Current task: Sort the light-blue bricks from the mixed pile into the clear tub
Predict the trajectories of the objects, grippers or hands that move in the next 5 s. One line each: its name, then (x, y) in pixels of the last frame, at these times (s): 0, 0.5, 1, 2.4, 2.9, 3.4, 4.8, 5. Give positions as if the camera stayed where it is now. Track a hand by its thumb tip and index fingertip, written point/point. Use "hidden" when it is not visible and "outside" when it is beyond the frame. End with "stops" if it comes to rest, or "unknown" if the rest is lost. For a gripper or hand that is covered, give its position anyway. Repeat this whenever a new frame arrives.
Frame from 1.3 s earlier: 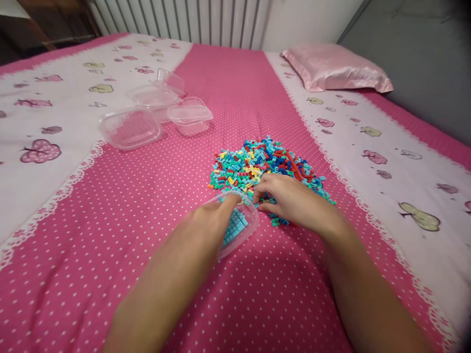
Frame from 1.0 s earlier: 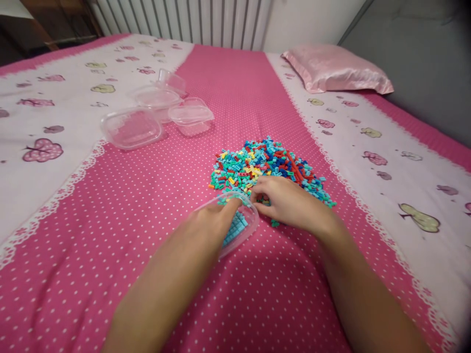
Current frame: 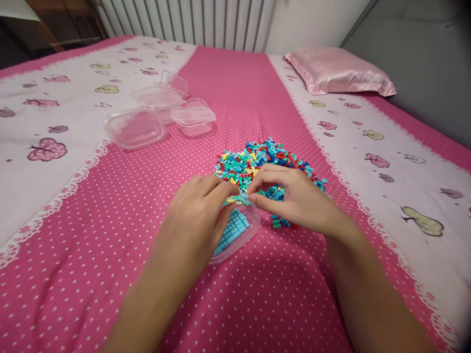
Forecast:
small light-blue brick: hidden hidden hidden (246, 195) (228, 211) hidden hidden hidden
left hand: (232, 203)/(237, 201) (222, 210)/(222, 216) (199, 226)/(199, 243) (212, 207)/(216, 210) (219, 211)/(224, 214) (207, 220)/(207, 230) (203, 224)/(207, 234) (204, 212)/(207, 225)
right hand: (249, 197)/(251, 201) (244, 191)/(249, 196) (244, 193)/(247, 198) (250, 195)/(248, 198) (230, 212)/(233, 216) (239, 195)/(243, 200) (251, 203)/(246, 204) (252, 199)/(246, 201)

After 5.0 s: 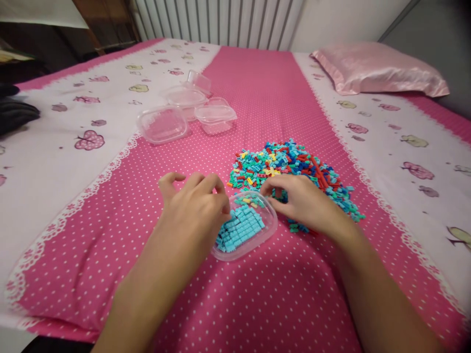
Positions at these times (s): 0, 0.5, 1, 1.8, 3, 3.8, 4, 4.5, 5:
left hand: (221, 206)/(223, 219) (249, 204)/(248, 205) (235, 213)/(237, 219) (230, 215)/(239, 218) (233, 210)/(237, 213) (234, 210)/(234, 214) (235, 209)/(234, 213) (236, 208)/(234, 213) (239, 205)/(236, 212)
right hand: (269, 198)/(263, 199) (251, 203)/(256, 208) (248, 206)/(254, 204) (254, 194)/(253, 197) (268, 198)/(264, 196) (263, 202)/(260, 203) (267, 203)/(257, 203) (268, 204)/(262, 205) (270, 190)/(268, 194)

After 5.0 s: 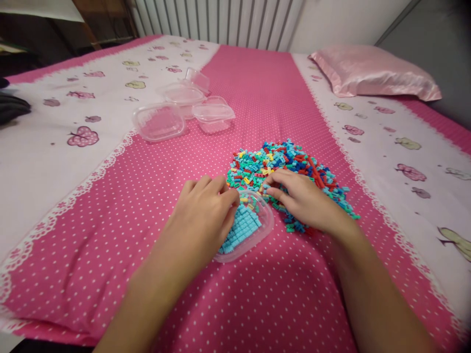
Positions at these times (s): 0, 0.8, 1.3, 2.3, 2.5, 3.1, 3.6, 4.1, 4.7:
small light-blue brick: (265, 186) (254, 187) (254, 181) (249, 194) hidden hidden hidden hidden hidden
left hand: (236, 204)/(233, 211) (242, 201)/(244, 204) (235, 212)/(236, 218) (244, 194)/(246, 197) (239, 206)/(242, 210) (237, 208)/(241, 212) (238, 206)/(241, 207) (223, 182)/(221, 192) (225, 183)/(221, 194)
right hand: (267, 190)/(265, 194) (244, 196)/(254, 195) (249, 188)/(248, 187) (248, 192)/(248, 201) (252, 185)/(251, 193) (250, 187)/(250, 195) (272, 177)/(270, 183) (282, 209)/(270, 205) (285, 207)/(275, 206)

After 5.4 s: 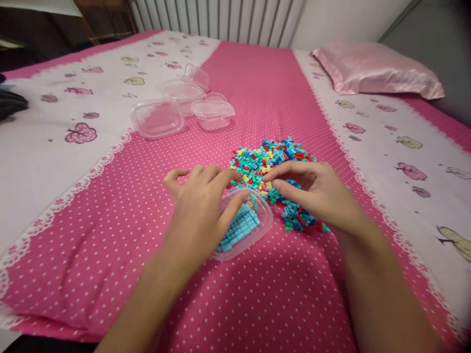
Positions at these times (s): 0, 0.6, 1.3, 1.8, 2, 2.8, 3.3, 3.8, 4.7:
small light-blue brick: (273, 183) (260, 177) (245, 189) hidden hidden hidden hidden hidden hidden
left hand: (244, 190)/(240, 186) (215, 179)/(216, 177) (245, 193)/(243, 188) (208, 222)/(214, 227) (208, 224)/(212, 231) (205, 222)/(209, 231) (205, 222)/(207, 230) (210, 206)/(213, 213) (216, 205)/(215, 212)
right hand: (269, 182)/(261, 183) (258, 180)/(254, 174) (246, 189)/(245, 171) (246, 189)/(239, 185) (247, 190)/(238, 187) (249, 190)/(238, 187) (250, 189)/(239, 186) (277, 183)/(271, 180) (271, 189)/(266, 188)

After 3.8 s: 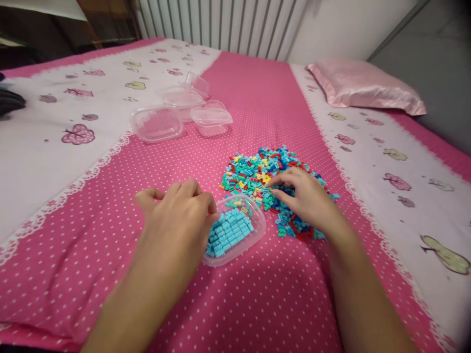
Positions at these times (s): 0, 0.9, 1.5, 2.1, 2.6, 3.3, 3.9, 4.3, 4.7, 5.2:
small light-blue brick: hidden hidden hidden (265, 190) (253, 188) (248, 197) (240, 205) hidden hidden hidden
left hand: (207, 211)/(210, 218) (213, 210)/(211, 217) (216, 212)/(215, 219) (216, 211)/(214, 217) (228, 198)/(226, 201) (238, 201)/(246, 199) (237, 204)/(239, 208) (215, 230)/(217, 233) (210, 227)/(214, 231) (210, 227)/(213, 231)
right hand: (273, 190)/(267, 187) (267, 195)/(262, 195) (267, 202)/(260, 196) (269, 190)/(264, 189) (255, 189)/(253, 187) (240, 203)/(239, 196) (236, 208)/(240, 208) (239, 203)/(240, 205) stops

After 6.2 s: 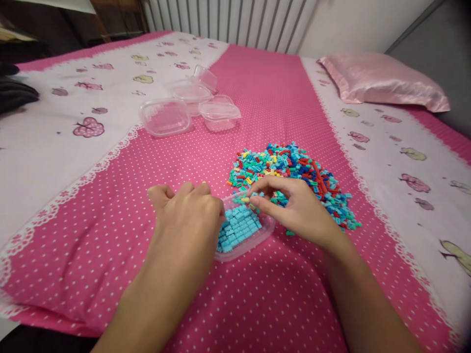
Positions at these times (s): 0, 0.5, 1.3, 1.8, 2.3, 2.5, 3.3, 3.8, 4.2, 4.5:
left hand: (213, 214)/(215, 228) (216, 217)/(213, 227) (247, 201)/(251, 206) (240, 210)/(240, 210) (225, 222)/(229, 233) (222, 225)/(231, 237) (222, 226)/(235, 233) (228, 220)/(229, 232) (228, 217)/(226, 235) (230, 217)/(223, 237)
right hand: (248, 199)/(246, 201) (248, 200)/(246, 200) (242, 211)/(253, 213) (245, 208)/(245, 211) (246, 203)/(247, 209) (243, 204)/(247, 208) (246, 204)/(247, 209) (249, 197)/(251, 203) stops

